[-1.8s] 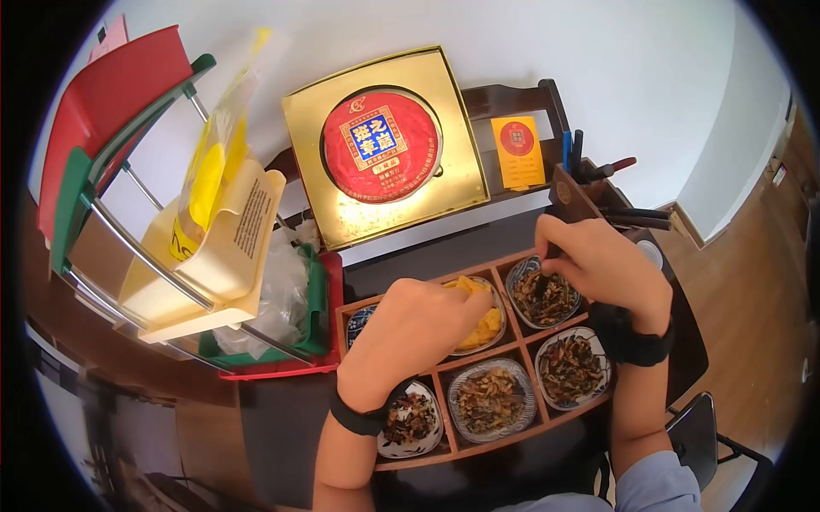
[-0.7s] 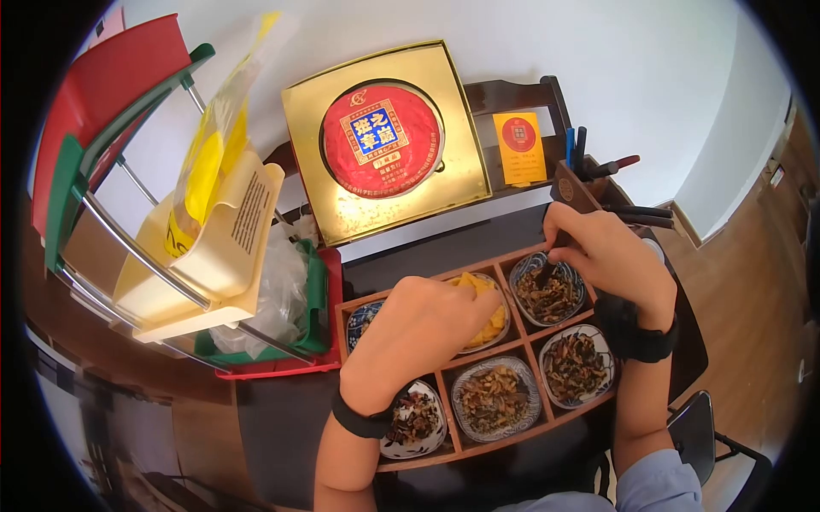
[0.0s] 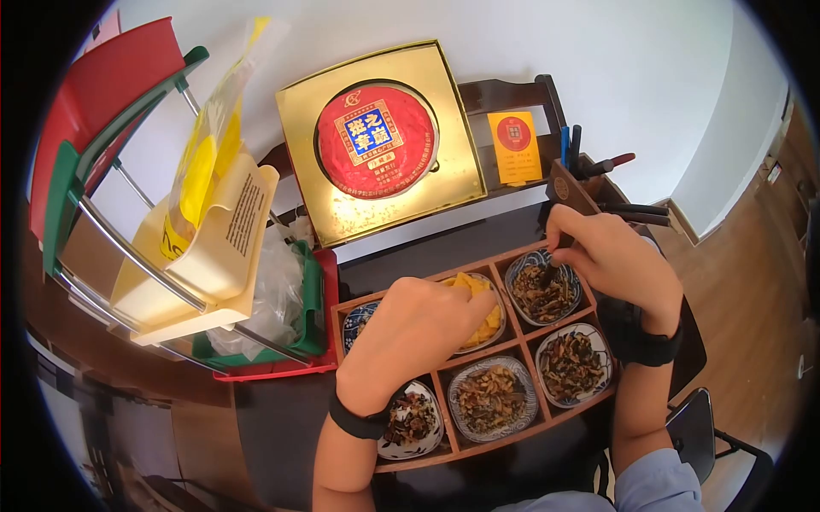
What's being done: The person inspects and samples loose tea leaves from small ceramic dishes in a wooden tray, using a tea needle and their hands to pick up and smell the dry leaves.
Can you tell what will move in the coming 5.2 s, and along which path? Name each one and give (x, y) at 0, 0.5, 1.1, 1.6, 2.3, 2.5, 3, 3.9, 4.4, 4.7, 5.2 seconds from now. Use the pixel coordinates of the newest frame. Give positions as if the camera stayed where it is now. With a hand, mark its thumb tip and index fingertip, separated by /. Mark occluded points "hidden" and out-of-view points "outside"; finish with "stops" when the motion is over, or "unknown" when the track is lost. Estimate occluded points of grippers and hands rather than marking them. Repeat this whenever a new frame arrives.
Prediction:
right hand: (560, 254)/(567, 240) (557, 262)/(563, 243) (554, 277)/(561, 259) (558, 260)/(566, 243) (547, 262)/(553, 246) (561, 241)/(573, 226) (554, 255)/(563, 243) (559, 254)/(563, 239) (560, 250)/(561, 236) (562, 249)/(567, 235) (554, 256)/(557, 238)

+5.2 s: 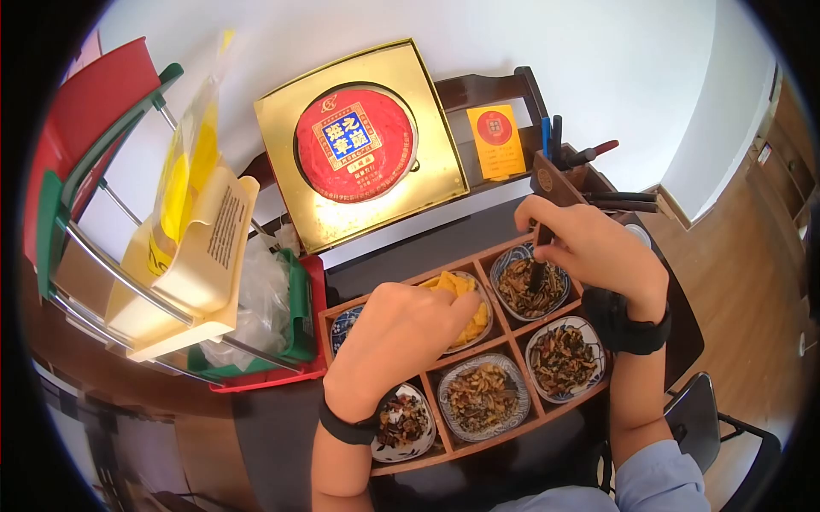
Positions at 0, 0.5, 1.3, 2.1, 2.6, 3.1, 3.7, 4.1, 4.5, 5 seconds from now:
right hand: (536, 250)/(538, 232) (534, 248)/(537, 237) (542, 236)/(541, 229) (552, 235)/(552, 223) (547, 241)/(553, 226) (548, 252)/(545, 235) (538, 259)/(539, 240) (548, 248)/(549, 230) (546, 244)/(549, 231) (538, 250)/(534, 234)

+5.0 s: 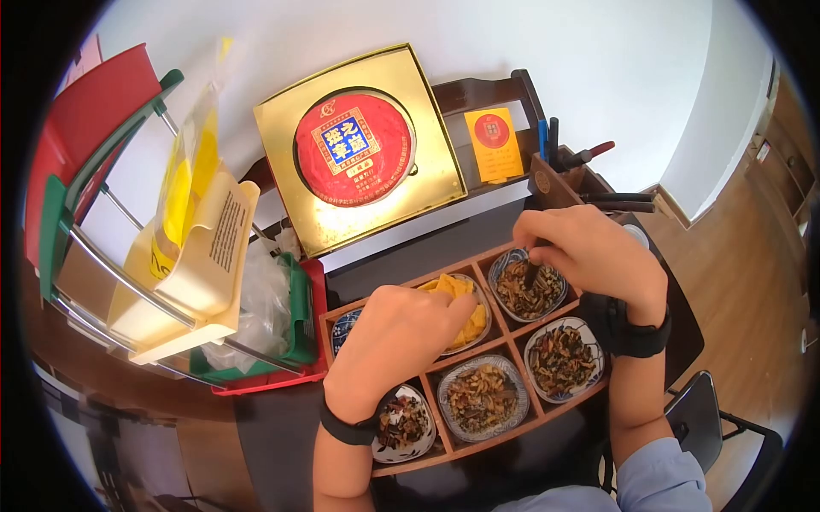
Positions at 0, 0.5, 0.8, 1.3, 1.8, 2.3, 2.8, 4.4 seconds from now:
dark wooden tea needle: (534, 262) (533, 254) (531, 260) (525, 251) (532, 250) (539, 262) (554, 260) (515, 277)
right hand: (534, 251)/(530, 235) (535, 248)/(535, 235) (529, 248)/(528, 236) (537, 241)/(537, 231) (540, 243)/(534, 234) (546, 248)/(542, 236) (561, 238)/(562, 232) (518, 269)/(515, 255)

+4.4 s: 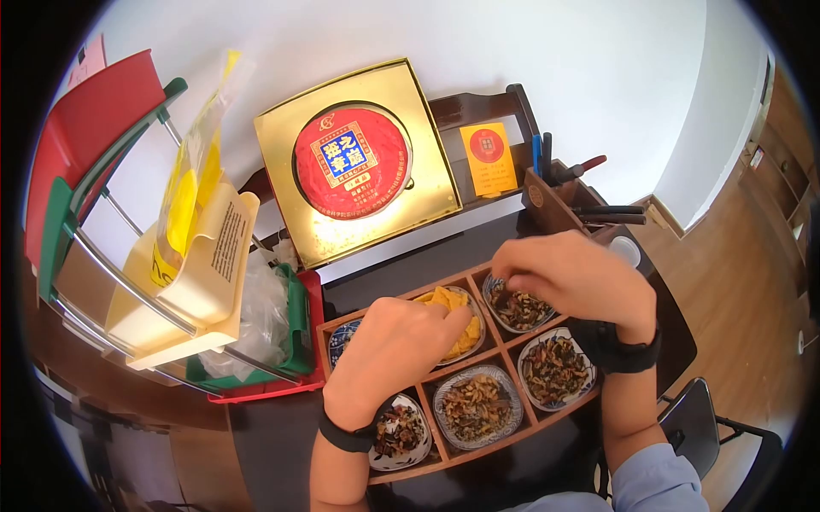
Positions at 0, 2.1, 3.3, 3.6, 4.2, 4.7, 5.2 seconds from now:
dark wooden tea needle: (509, 289) (533, 274) (553, 272) (545, 279) (537, 279) (532, 289) (529, 286)
right hand: (511, 281)/(508, 269) (533, 263)/(530, 252) (555, 259)/(559, 246) (547, 266)/(550, 257) (540, 271)/(545, 256) (536, 278)/(540, 267) (528, 275)/(528, 262)

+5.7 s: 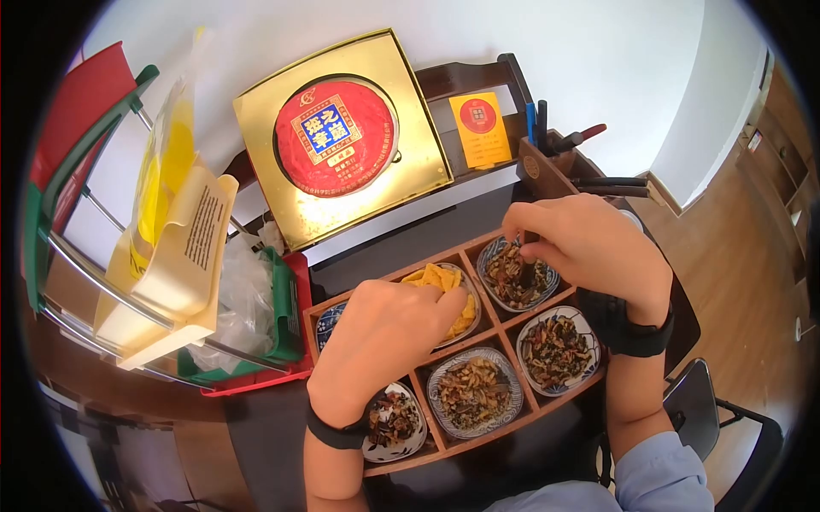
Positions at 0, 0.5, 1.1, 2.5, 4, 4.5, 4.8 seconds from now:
dark wooden tea needle: (528, 261) (523, 264) (529, 263) (529, 242) (530, 246) (532, 253) (525, 253)
right hand: (526, 247)/(525, 233) (524, 254)/(524, 235) (525, 251)/(529, 237) (531, 225)/(533, 215) (528, 232)/(529, 222) (529, 240)/(531, 226) (523, 239)/(524, 224)

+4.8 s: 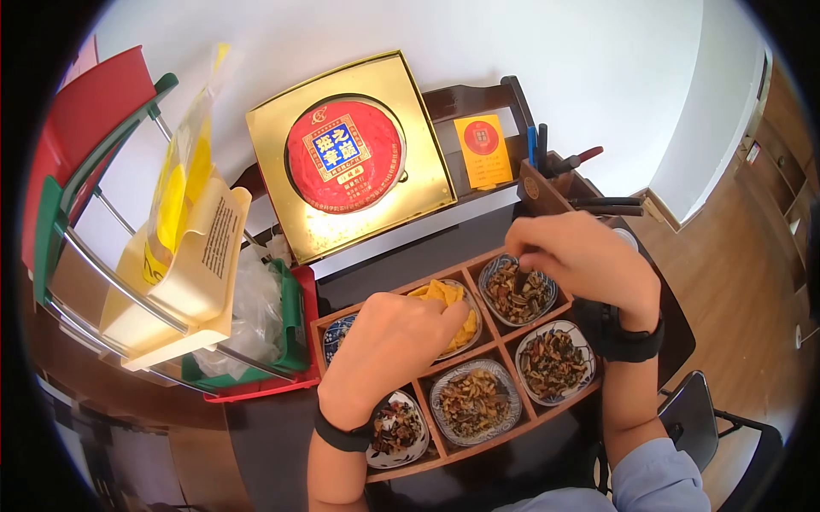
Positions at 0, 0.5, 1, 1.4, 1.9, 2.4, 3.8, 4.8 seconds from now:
dark wooden tea needle: (524, 270) (526, 259) (520, 265) (513, 254) (521, 256) (528, 254) (525, 274) (534, 266)
right hand: (522, 257)/(523, 244) (526, 255)/(530, 240) (525, 257)/(529, 242) (521, 242)/(527, 233) (526, 245)/(532, 235) (533, 247)/(539, 238) (521, 265)/(527, 254) (537, 261)/(539, 246)

